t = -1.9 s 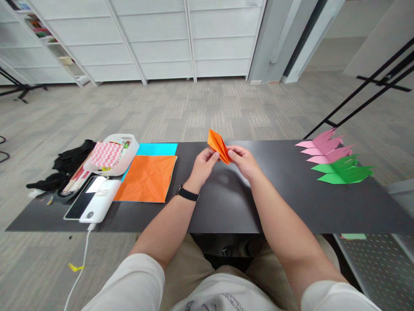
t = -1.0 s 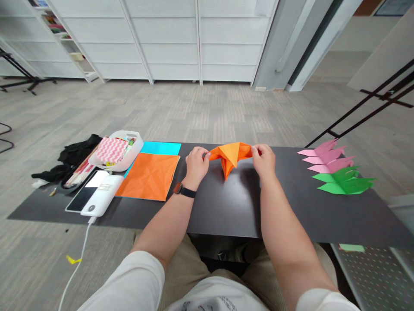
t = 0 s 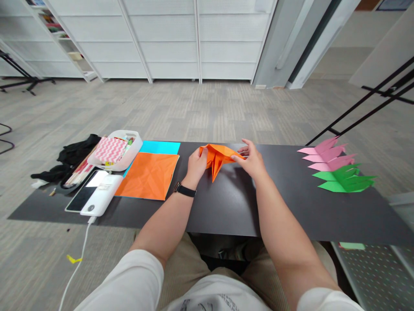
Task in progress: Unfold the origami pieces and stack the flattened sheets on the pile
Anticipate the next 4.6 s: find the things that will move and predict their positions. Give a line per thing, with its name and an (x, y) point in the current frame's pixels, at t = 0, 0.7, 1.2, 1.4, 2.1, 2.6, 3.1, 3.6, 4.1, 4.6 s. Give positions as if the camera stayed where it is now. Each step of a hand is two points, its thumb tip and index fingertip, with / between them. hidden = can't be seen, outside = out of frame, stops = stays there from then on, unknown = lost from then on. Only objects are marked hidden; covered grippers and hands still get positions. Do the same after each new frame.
orange origami paper: (219, 157) (226, 156) (230, 159) (230, 158) (230, 163) (238, 154) (240, 152) (241, 154) (232, 176) (233, 189)
left hand: (206, 147)/(209, 152) (212, 149)/(215, 151) (214, 152)/(215, 156) (215, 154)/(215, 158) (199, 143)/(205, 148) (224, 161)/(222, 157) (219, 161)/(219, 164) (220, 176)/(221, 168) (201, 158)/(208, 155) (238, 188)/(235, 172)
right hand: (232, 157)/(240, 141) (240, 150)/(242, 151) (248, 146)/(249, 150) (249, 145)/(250, 148) (245, 148)/(245, 149) (259, 141)/(259, 143) (265, 140)/(265, 142) (264, 139)/(264, 141) (267, 184)/(262, 183) (261, 199)/(246, 194)

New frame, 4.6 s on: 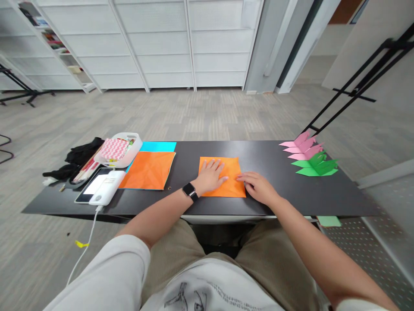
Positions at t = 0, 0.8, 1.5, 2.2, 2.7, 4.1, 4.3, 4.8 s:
left hand: (227, 176)/(225, 164) (226, 177)/(225, 163) (210, 159)/(206, 149) (219, 185)/(217, 169) (222, 193)/(217, 169) (215, 200)/(214, 190) (221, 197)/(220, 192) (216, 189)/(213, 188)
right hand: (246, 183)/(234, 180) (232, 165)/(232, 154) (221, 177)/(223, 161) (229, 179)/(232, 163) (227, 185)/(228, 168) (233, 179)/(231, 168) (233, 179)/(231, 168) (243, 179)/(234, 167)

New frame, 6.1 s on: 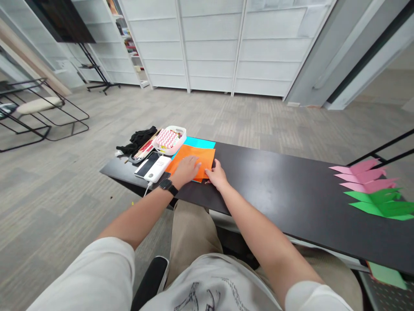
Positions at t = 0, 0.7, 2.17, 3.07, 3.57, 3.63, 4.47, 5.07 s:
green origami crane: (383, 209) (383, 209) (383, 209) (381, 207) (332, 176) (304, 168) (253, 160) (259, 169)
left hand: (199, 164)/(199, 159) (198, 162)/(196, 157) (204, 155)/(201, 151) (254, 174)/(255, 174) (251, 163)/(251, 162) (252, 160)/(252, 160) (256, 153)/(253, 157) (264, 162)/(259, 166)
right hand: (204, 170)/(213, 159) (202, 169)/(201, 166) (271, 207)/(267, 195) (390, 219)/(386, 211) (342, 182)/(335, 178) (315, 171)/(308, 169) (267, 154)/(265, 149) (273, 151)/(269, 158)

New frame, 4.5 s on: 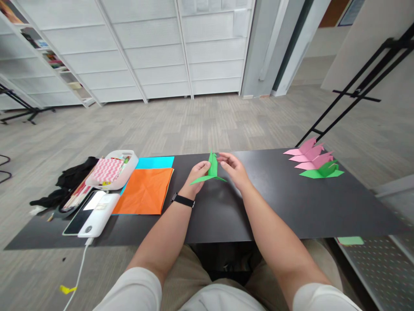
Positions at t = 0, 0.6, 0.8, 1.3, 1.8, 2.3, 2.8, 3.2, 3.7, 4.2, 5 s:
green origami crane: (212, 171) (219, 179) (220, 179) (221, 182) (223, 179) (222, 178) (220, 167) (222, 160) (218, 162) (219, 157) (215, 162)
left hand: (211, 164)/(211, 167) (220, 172)/(219, 175) (221, 172)/(219, 175) (221, 171)/(217, 175) (222, 172)/(221, 173) (220, 170)/(219, 172) (216, 166)/(213, 159) (217, 169)/(216, 168) (211, 164)/(209, 163) stops
right hand: (221, 162)/(220, 155) (225, 158)/(225, 164) (226, 157)/(226, 164) (222, 163)/(224, 164) (225, 160)/(227, 162) (226, 160)/(225, 159) (222, 163)/(223, 164) (222, 163)/(224, 165) (216, 168)/(216, 168) stops

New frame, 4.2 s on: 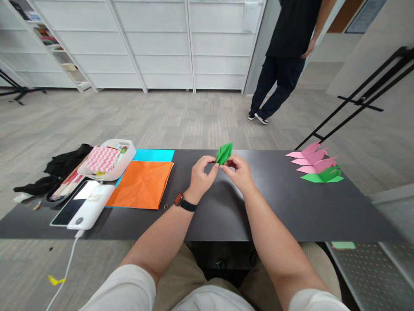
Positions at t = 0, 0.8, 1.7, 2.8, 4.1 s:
green origami crane: (224, 155) (219, 159) (220, 166) (217, 163) (211, 163)

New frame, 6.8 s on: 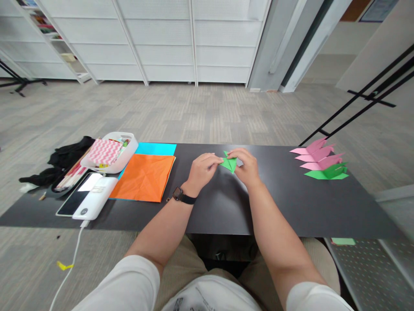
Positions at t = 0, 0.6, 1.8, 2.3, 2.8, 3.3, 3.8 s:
green origami crane: (230, 162) (232, 160) (233, 162) (231, 155) (223, 158) stops
left hand: (218, 161)/(223, 164) (220, 162)/(223, 162) (223, 165)/(224, 163) (219, 161)/(219, 160) (218, 160)/(213, 152) (221, 161)/(215, 157) (219, 162)/(215, 160)
right hand: (229, 160)/(227, 161) (230, 159)/(230, 161) (227, 163)/(228, 162) (227, 160)/(228, 156) (228, 157)/(231, 148) (226, 161)/(228, 156) (224, 164)/(225, 160)

